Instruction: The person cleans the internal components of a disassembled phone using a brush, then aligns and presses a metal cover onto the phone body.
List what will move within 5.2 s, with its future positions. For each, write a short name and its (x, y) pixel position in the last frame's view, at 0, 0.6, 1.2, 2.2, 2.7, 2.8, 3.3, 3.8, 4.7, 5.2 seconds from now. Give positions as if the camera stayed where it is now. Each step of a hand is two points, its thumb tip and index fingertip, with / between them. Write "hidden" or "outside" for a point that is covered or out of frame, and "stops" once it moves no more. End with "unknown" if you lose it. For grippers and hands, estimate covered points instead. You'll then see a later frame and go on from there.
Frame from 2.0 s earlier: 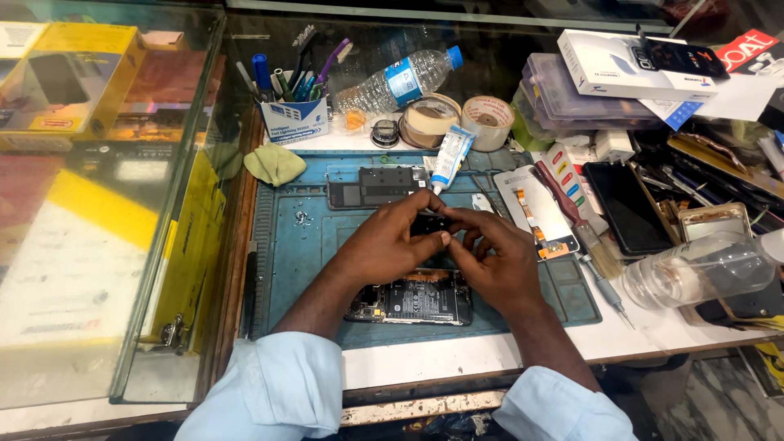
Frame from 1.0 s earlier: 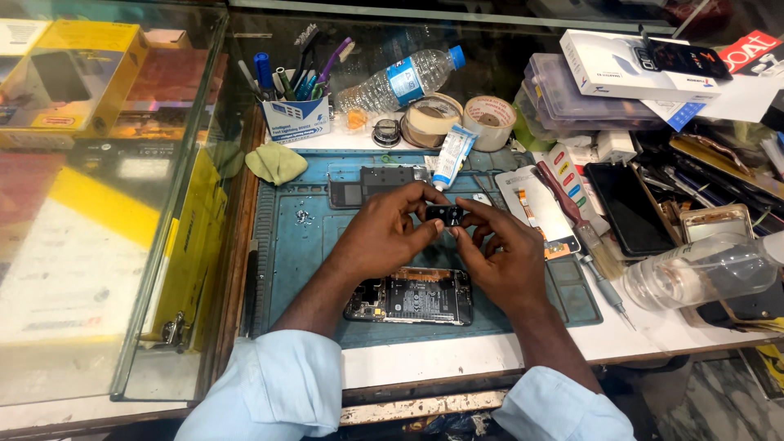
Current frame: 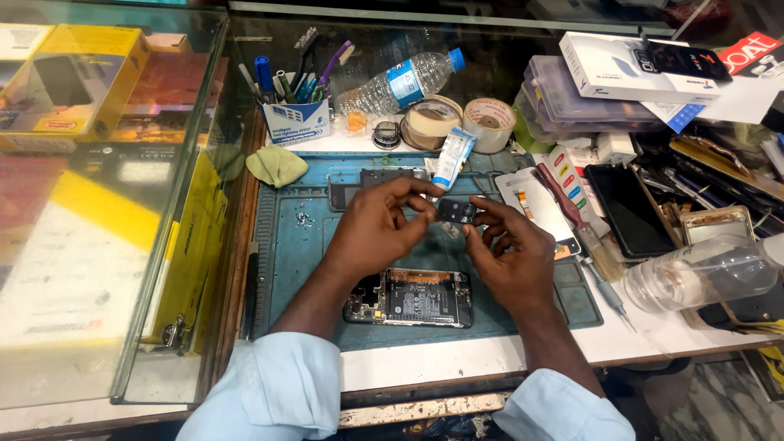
small black camera lens cover: (456, 212) (449, 224) stops
left hand: (427, 218)/(439, 191) (420, 227)/(423, 220) (428, 242)/(424, 233) (427, 250)/(426, 235) (424, 241)/(427, 232) (424, 241)/(425, 233) (425, 237)/(427, 231) (426, 245)/(428, 233) (427, 245)/(426, 237) (428, 229)/(429, 225)
right hand: (465, 231)/(475, 197) (462, 237)/(463, 202) (440, 255)/(449, 200) (440, 252)/(452, 201) (439, 251)/(452, 199) (439, 251)/(451, 199) (438, 253)/(460, 192) (443, 248)/(457, 194) stops

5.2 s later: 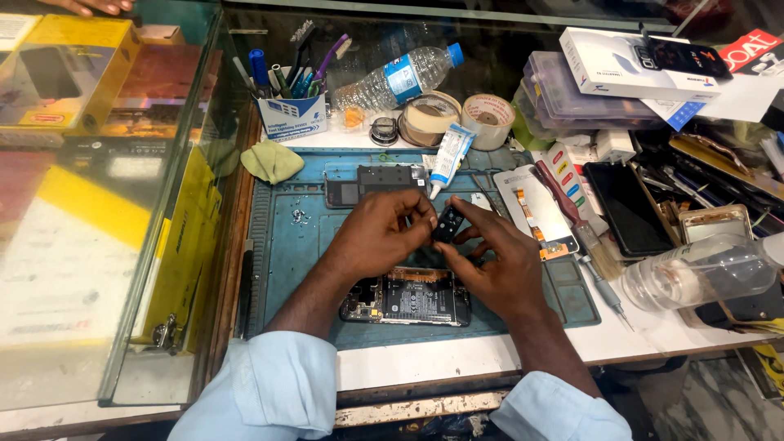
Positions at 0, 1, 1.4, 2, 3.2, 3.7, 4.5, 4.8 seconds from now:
small black camera lens cover: (447, 224) (441, 230) (446, 227) (446, 219) (347, 307) stops
left hand: (428, 226)/(429, 222) (446, 216)/(436, 215) (436, 212)/(435, 207) (434, 212)/(433, 208) (383, 178)/(373, 183) (386, 185)/(376, 185) (308, 131)/(305, 141) (328, 177)/(319, 150)
right hand: (440, 248)/(454, 195) (436, 258)/(457, 187) (440, 251)/(461, 183) (435, 244)/(458, 194) (369, 325)/(360, 307) (363, 327)/(360, 309) stops

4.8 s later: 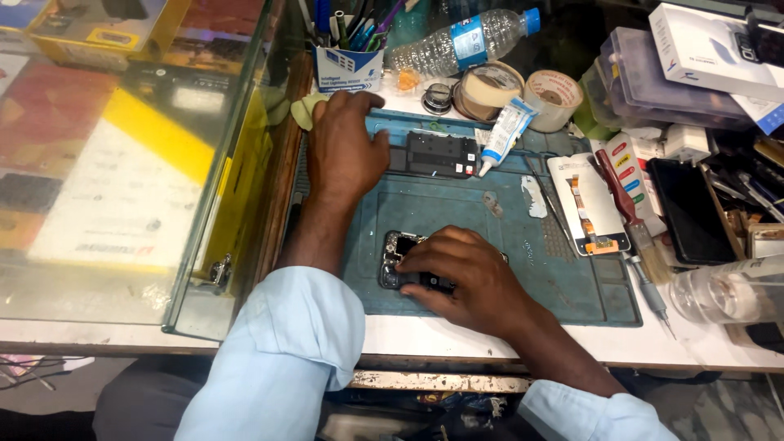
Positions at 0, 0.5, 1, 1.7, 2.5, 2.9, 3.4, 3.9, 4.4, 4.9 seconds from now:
small black camera lens cover: (392, 273) (400, 265) (434, 236) (453, 164) (464, 131) (452, 137) (451, 138) stops
left hand: (382, 135)/(377, 105) (381, 142)/(368, 112) (397, 131)/(393, 112) (402, 125)/(402, 120) (431, 174)/(430, 164) (432, 171)/(431, 164) (425, 165)/(431, 158) (427, 151)/(426, 146) (436, 162)/(439, 162) (422, 163)/(435, 154)
right hand: (405, 294)/(405, 271) (413, 289)/(418, 267) (440, 252)/(449, 237) (463, 176)/(468, 161) (473, 144)/(478, 133) (461, 149)/(468, 140) (458, 153)/(462, 140) (456, 153)/(461, 141) (458, 160)/(459, 143) (453, 159)/(454, 143)

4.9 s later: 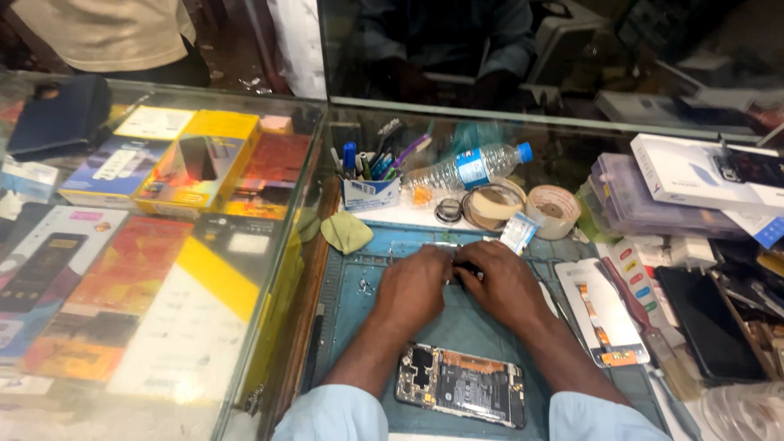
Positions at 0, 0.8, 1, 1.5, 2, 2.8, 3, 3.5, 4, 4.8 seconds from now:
left hand: (433, 279)/(445, 271) (441, 277)/(444, 253) (438, 278)/(445, 254) (442, 281)/(442, 256) (444, 281)/(446, 256) (449, 281)/(451, 257) (447, 280)/(452, 257) (434, 274)/(439, 255) (429, 274)/(430, 264) (435, 269)/(434, 264)
right hand: (461, 275)/(461, 262) (456, 280)/(460, 254) (460, 281)/(465, 252) (462, 282)/(464, 253) (465, 280)/(462, 255) (471, 281)/(471, 271) (469, 279)/(477, 267) (467, 280)/(473, 266) (461, 280)/(463, 270) (518, 263)/(517, 254)

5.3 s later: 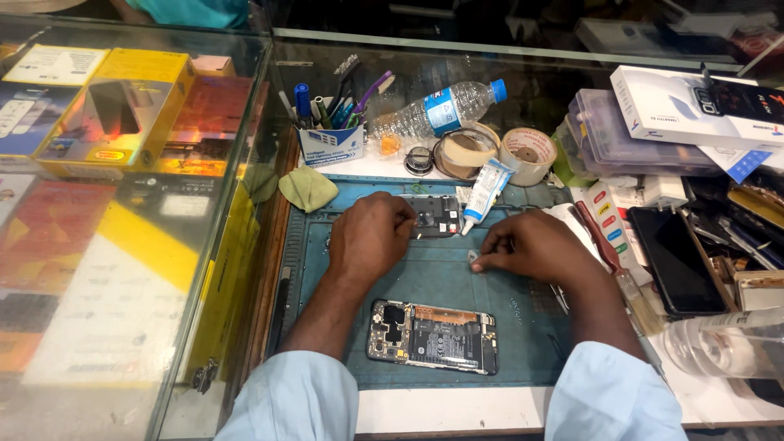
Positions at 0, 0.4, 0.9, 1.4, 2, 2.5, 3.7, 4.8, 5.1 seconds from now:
small clear plastic film: (474, 258) (477, 257) (478, 259) (480, 259) (470, 257) (467, 262) (450, 263) (454, 261) (453, 245)
right hand: (479, 272)/(491, 260) (483, 260)/(485, 254) (487, 270)/(484, 252) (487, 276)/(488, 258) (482, 263)/(474, 253) (478, 272)/(477, 264) (462, 270)/(453, 263) (463, 271)/(462, 263) (464, 253)/(461, 243)

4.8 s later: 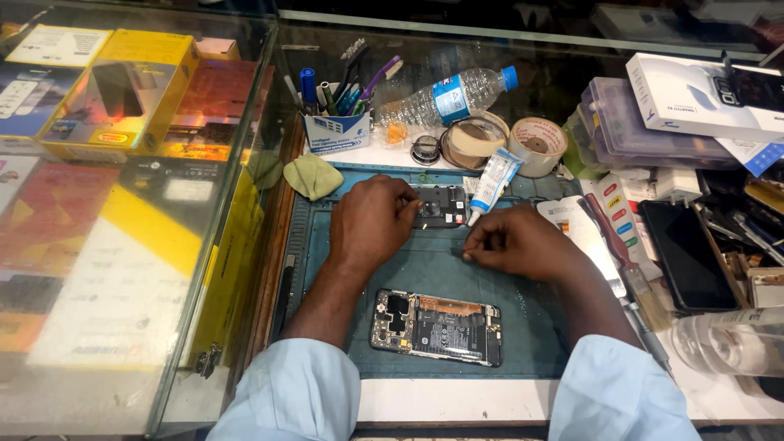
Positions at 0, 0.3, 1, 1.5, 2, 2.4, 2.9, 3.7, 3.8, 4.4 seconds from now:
small clear plastic film: (459, 252) (458, 236) (415, 244) (396, 261) (395, 242) (379, 260) (375, 261) hidden hidden hidden
left hand: (416, 207)/(412, 200) (415, 207)/(411, 200) (409, 194)/(401, 191) (407, 189)/(401, 187) (401, 184)/(393, 184) stops
right hand: (468, 263)/(467, 255) (470, 244)/(467, 235) (426, 254)/(425, 248) (412, 274)/(413, 266) (408, 249)/(409, 241) (396, 274)/(389, 265) (392, 273)/(384, 267) (385, 285)/(377, 283) (388, 279)/(377, 272) (391, 276)/(385, 272)

